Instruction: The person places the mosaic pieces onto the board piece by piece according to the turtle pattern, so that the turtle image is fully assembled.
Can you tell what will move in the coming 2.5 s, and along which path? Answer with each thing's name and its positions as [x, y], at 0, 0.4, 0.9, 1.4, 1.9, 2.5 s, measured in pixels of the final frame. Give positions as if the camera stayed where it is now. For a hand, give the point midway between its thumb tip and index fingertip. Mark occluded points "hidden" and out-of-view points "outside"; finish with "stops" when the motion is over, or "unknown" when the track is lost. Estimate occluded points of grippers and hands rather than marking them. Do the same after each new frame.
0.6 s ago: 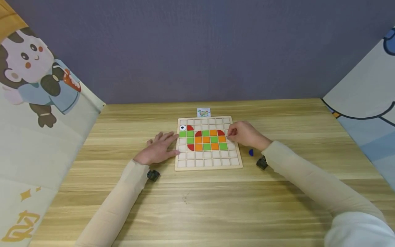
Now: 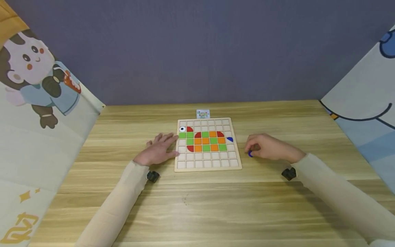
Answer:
blue semicircle mosaic piece: [250, 154] [252, 154] [240, 149] [201, 158] stops
right hand: [250, 155] [253, 158] [242, 153] [203, 160] [198, 159] [233, 140]

